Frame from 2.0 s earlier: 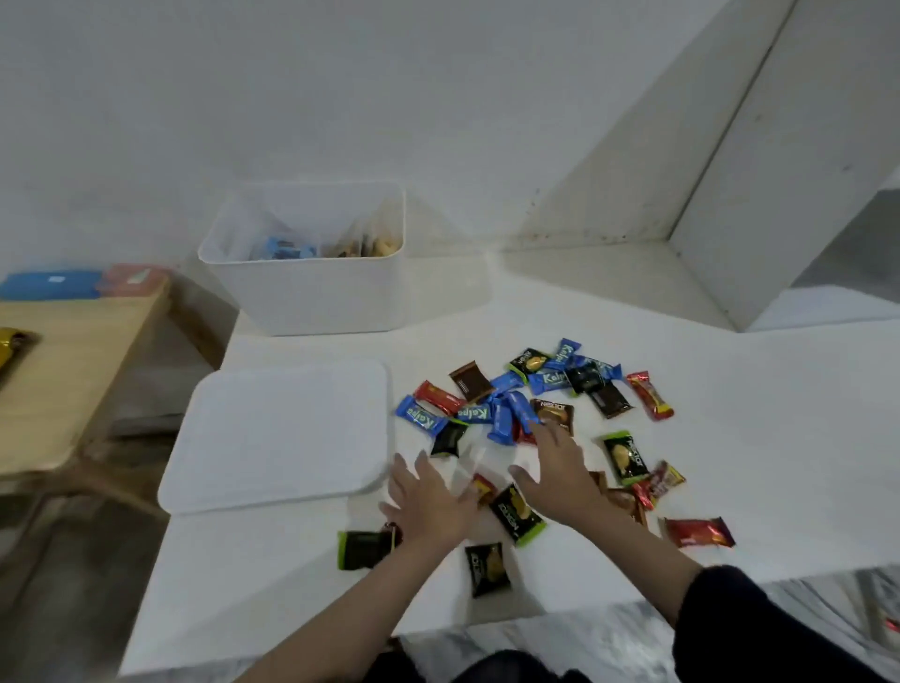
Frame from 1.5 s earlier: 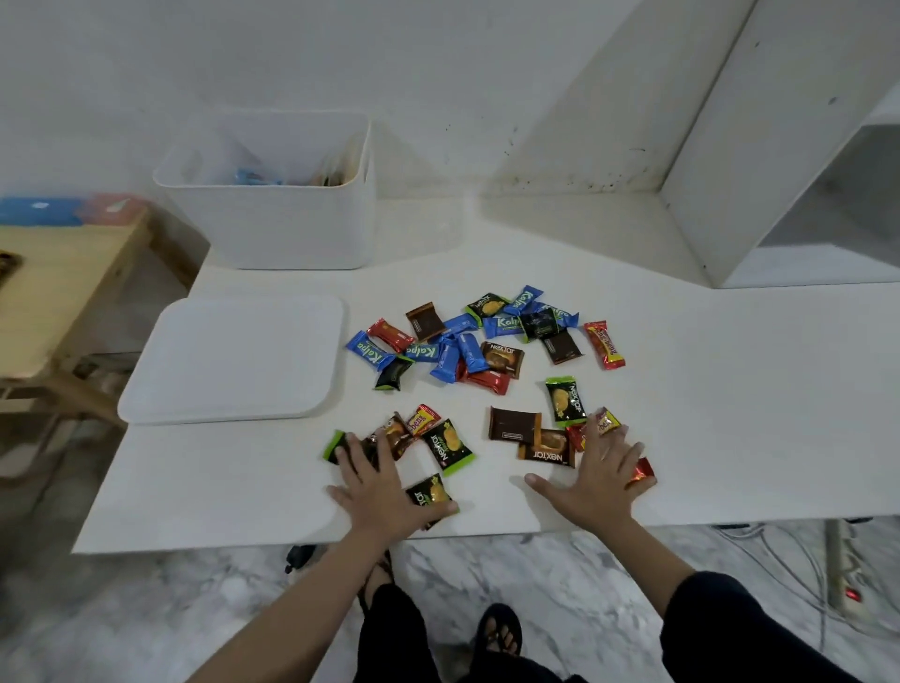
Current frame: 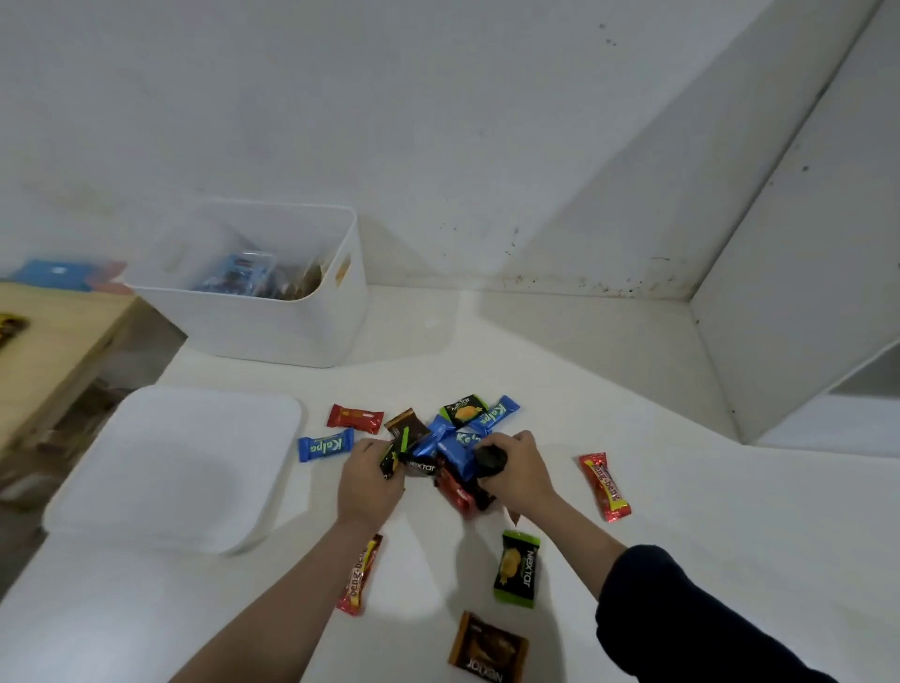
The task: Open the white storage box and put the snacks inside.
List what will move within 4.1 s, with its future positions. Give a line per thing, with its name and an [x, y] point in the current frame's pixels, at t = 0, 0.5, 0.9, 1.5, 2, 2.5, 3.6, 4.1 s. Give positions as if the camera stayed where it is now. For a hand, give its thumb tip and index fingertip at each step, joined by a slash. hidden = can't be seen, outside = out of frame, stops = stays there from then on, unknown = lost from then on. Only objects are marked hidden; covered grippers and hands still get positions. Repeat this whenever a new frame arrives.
handful of black and green snack packets: [397, 455] [289, 332] [214, 237] [241, 272] [235, 280] hidden hidden hidden
handful of black, blue and red snack packets: [485, 463] [401, 325] [299, 234] hidden hidden hidden hidden hidden
handful of red, brown and black snack packets: hidden [377, 501] [377, 501] [377, 501] [377, 501] [377, 501] [402, 475] [391, 479]
handful of red and green snack packets: [510, 584] [510, 584] [510, 584] [510, 584] [510, 584] [510, 584] [522, 471] [473, 480]
left hand: [399, 467]/[399, 456] [299, 338]/[280, 351] [219, 245]/[207, 252] [256, 268]/[240, 257] [285, 370]/[278, 344] [360, 601]/[343, 483] [439, 500]/[410, 456] [409, 498]/[395, 473]
right hand: [484, 483]/[472, 450] [370, 334]/[373, 298] [274, 243]/[260, 205] [248, 259]/[282, 229] [304, 349]/[325, 318] [432, 561]/[510, 527] [461, 519]/[499, 443] [474, 512]/[476, 490]

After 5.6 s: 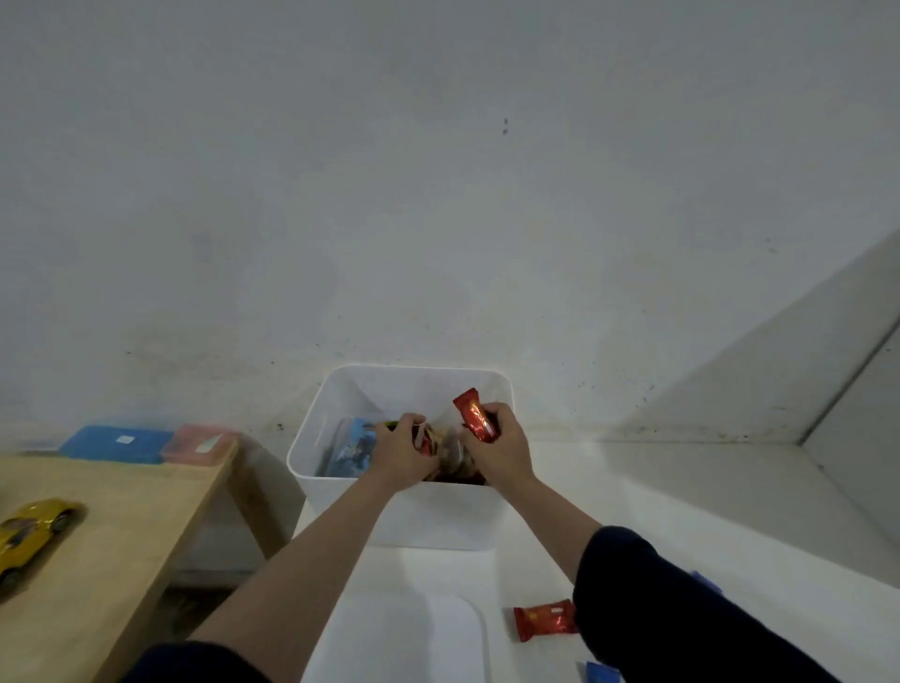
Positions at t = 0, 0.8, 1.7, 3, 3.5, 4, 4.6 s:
handful of red, brown and black snack packets: [419, 437] [442, 467] hidden hidden hidden hidden hidden
handful of red, brown and blue snack packets: [569, 619] [569, 619] [584, 642] [426, 433] [441, 445] hidden hidden
handful of blue and black snack packets: [668, 619] [668, 619] [659, 615] [490, 443] hidden hidden hidden
handful of blue Kalpa wafer packets: hidden hidden hidden hidden [643, 638] [643, 638] [630, 598]
left hand: [441, 456]/[419, 417] [607, 664]/[545, 570] [635, 672]/[615, 653] [448, 433]/[437, 421] [452, 430]/[453, 439] [456, 481]/[412, 452] [429, 474]/[345, 461]
right hand: [458, 430]/[473, 414] [607, 636]/[633, 579] [657, 641]/[661, 619] [492, 448]/[488, 443] [480, 411]/[483, 422] [637, 634]/[676, 603] [578, 609]/[644, 572]

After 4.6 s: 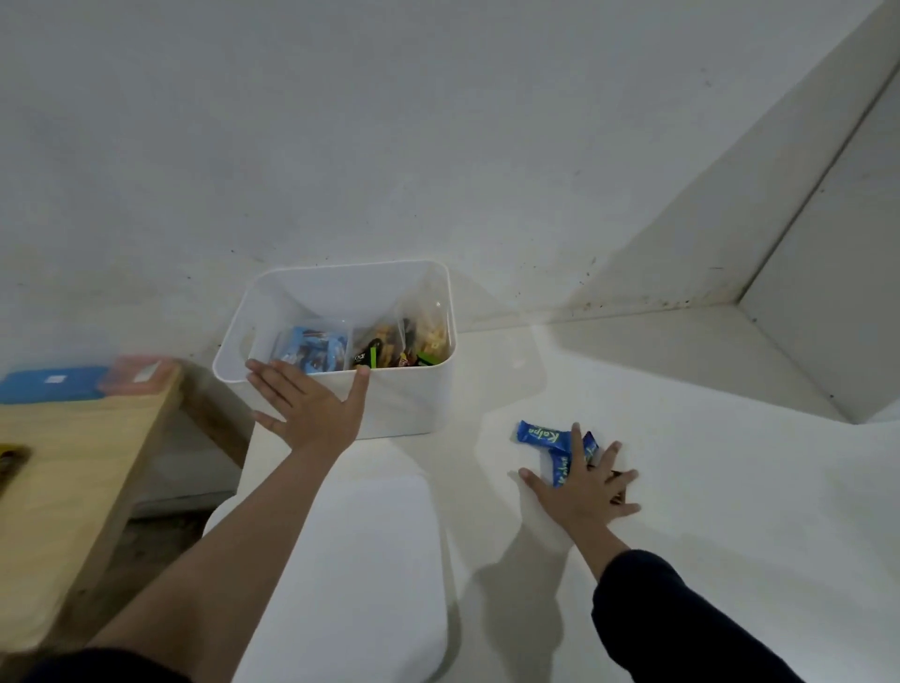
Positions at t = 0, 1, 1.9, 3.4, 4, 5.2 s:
white storage box lid: [345, 584] [345, 584] [345, 584] [314, 369] [342, 310] [342, 319]
handful of blue Kalpa wafer packets: [567, 451] [504, 373] [384, 356] hidden hidden hidden
left hand: [362, 363]/[275, 364] [367, 368]/[280, 361] [357, 381]/[278, 361] [206, 369]/[170, 369] [262, 320]/[235, 315] [310, 341]/[261, 293]
right hand: [521, 466]/[582, 428] [504, 375]/[503, 377] [389, 363]/[397, 336] [399, 360]/[433, 334] [409, 307]/[430, 304] [376, 329]/[412, 285]

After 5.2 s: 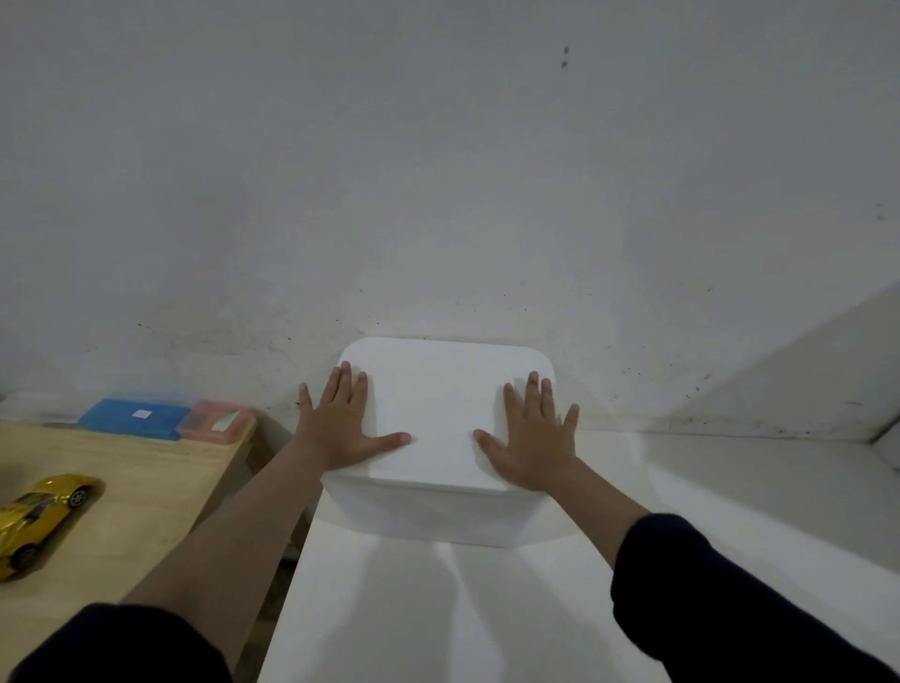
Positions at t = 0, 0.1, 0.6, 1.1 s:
right hand: [476, 428]/[514, 382] [474, 417]/[519, 369] [473, 395]/[519, 356] [475, 397]/[508, 372]

